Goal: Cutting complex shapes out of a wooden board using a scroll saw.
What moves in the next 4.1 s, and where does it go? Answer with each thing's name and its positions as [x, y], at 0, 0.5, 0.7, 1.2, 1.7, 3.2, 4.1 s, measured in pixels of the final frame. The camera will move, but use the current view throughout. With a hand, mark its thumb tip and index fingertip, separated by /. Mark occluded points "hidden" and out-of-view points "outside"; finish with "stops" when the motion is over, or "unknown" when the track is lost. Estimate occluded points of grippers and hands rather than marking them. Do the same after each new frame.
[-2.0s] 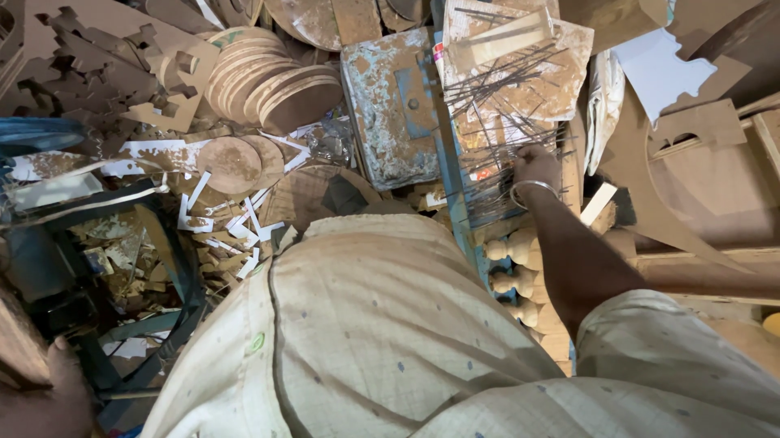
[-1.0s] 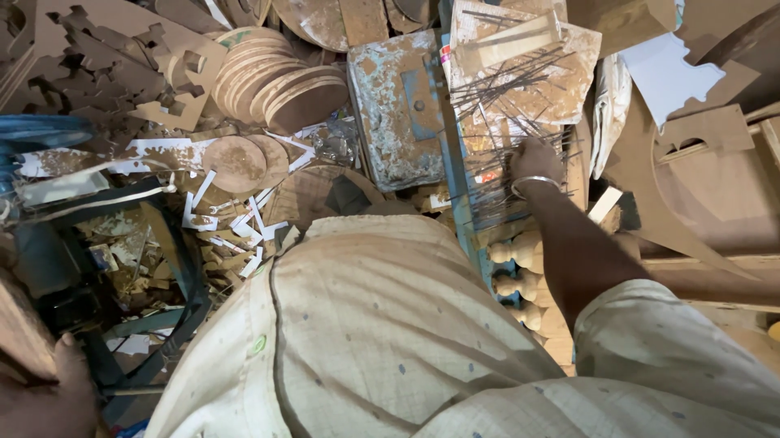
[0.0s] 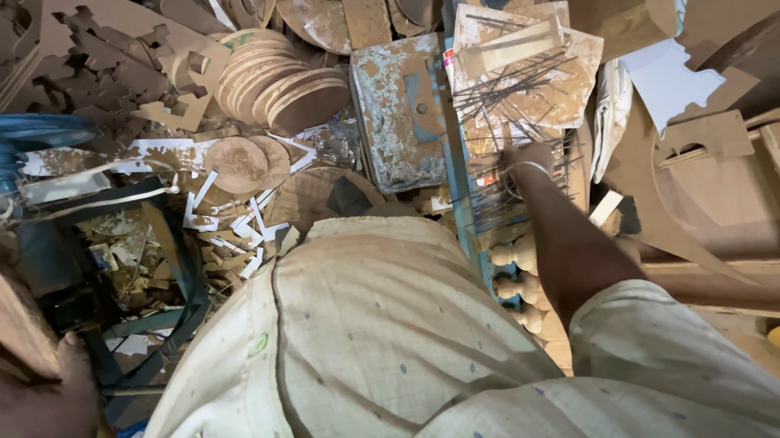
thin scroll saw blade: [491, 131] [494, 142] [493, 148] [491, 150] [486, 157] hidden hidden
left hand: [69, 363]/[20, 375] [70, 364]/[26, 373] [70, 365]/[33, 377] [69, 354]/[32, 358] [66, 361]/[41, 369] [71, 368]/[27, 375] [67, 352]/[25, 360]
right hand: [506, 147]/[518, 158] [517, 155]/[519, 155] [520, 165]/[516, 164] [509, 185]/[510, 181] [500, 189]/[506, 189] [446, 148]/[446, 145] [389, 163]/[387, 161]

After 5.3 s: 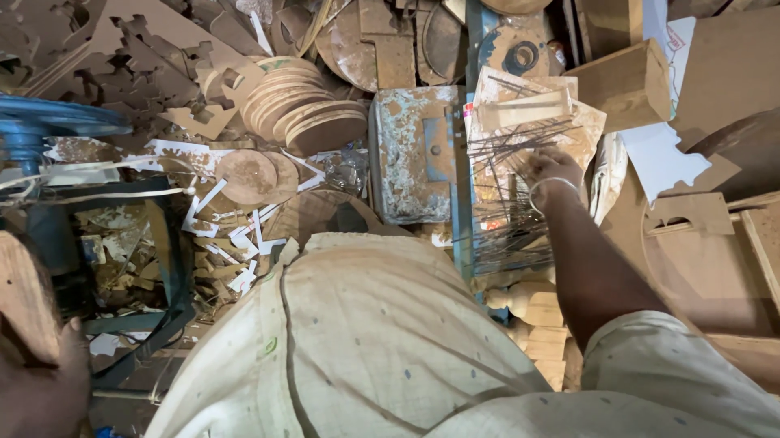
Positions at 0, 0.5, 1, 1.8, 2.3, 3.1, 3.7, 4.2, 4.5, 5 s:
bunch of thin scroll saw blades: [512, 146] [509, 141] [508, 143] [507, 165] [512, 169] [509, 174] [503, 179] [510, 166] stops
left hand: [74, 331]/[11, 335] [83, 328]/[12, 328] [82, 333]/[14, 333] [86, 333]/[41, 345] [83, 337]/[45, 350] [88, 333]/[40, 343] [83, 338]/[46, 355] [87, 339]/[54, 357] [86, 339]/[50, 351] [86, 329]/[57, 345]
right hand: [540, 155]/[542, 147] [527, 153]/[533, 137] [519, 158]/[517, 147] [520, 173]/[517, 164] [532, 164]/[531, 155] [533, 182]/[532, 176] [530, 195]/[529, 189] [540, 173]/[539, 169] [540, 169]/[537, 166] [540, 166]/[537, 161]

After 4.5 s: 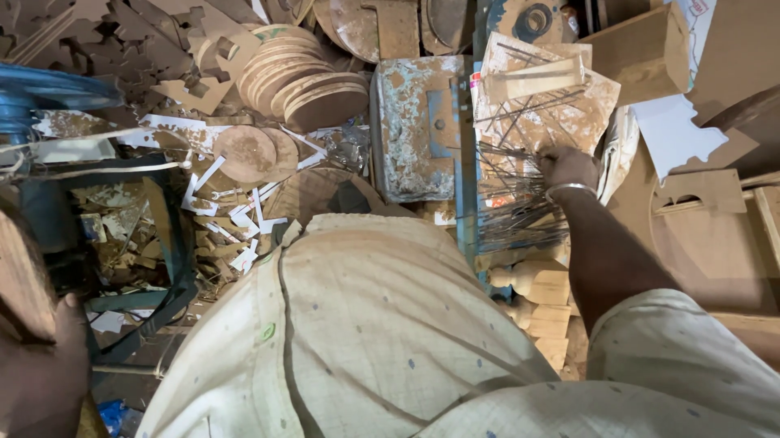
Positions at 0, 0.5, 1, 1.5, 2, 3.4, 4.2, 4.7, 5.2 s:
left hand: [68, 328]/[30, 339] [68, 317]/[37, 334] [67, 330]/[38, 345] [72, 332]/[35, 345] [72, 333]/[35, 342] [79, 313]/[40, 330] [77, 312]/[45, 330] [79, 308]/[49, 324] [72, 306]/[55, 328]
right hand: [543, 159]/[540, 156] [544, 156]/[541, 151] [529, 186]/[529, 181] [532, 181]/[528, 177] [532, 177]/[531, 177] [535, 178]/[528, 171] [531, 179]/[518, 166] [527, 180]/[517, 165] [508, 192]/[520, 184]

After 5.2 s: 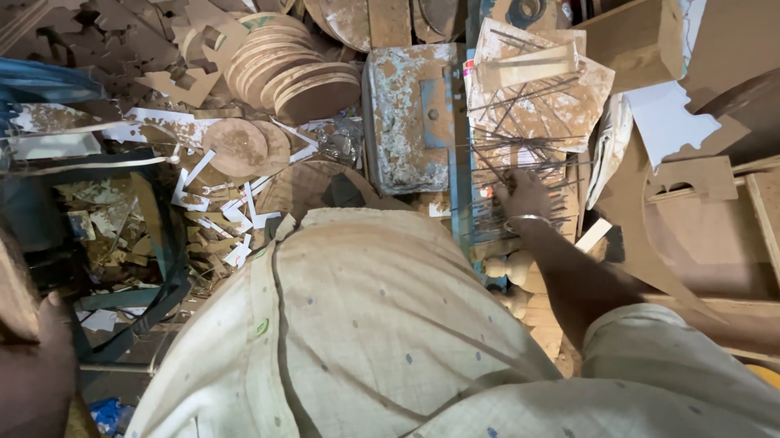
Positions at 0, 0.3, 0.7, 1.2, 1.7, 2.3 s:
left hand: [52, 322]/[35, 345] [47, 326]/[40, 350] [48, 324]/[43, 352] [54, 327]/[19, 342] [53, 325]/[34, 352] [51, 325]/[28, 347]
right hand: [496, 186]/[508, 177] [499, 188]/[503, 182] [503, 190]/[505, 189] [516, 155]/[509, 152] [519, 157]/[512, 149] [541, 115]/[537, 118]

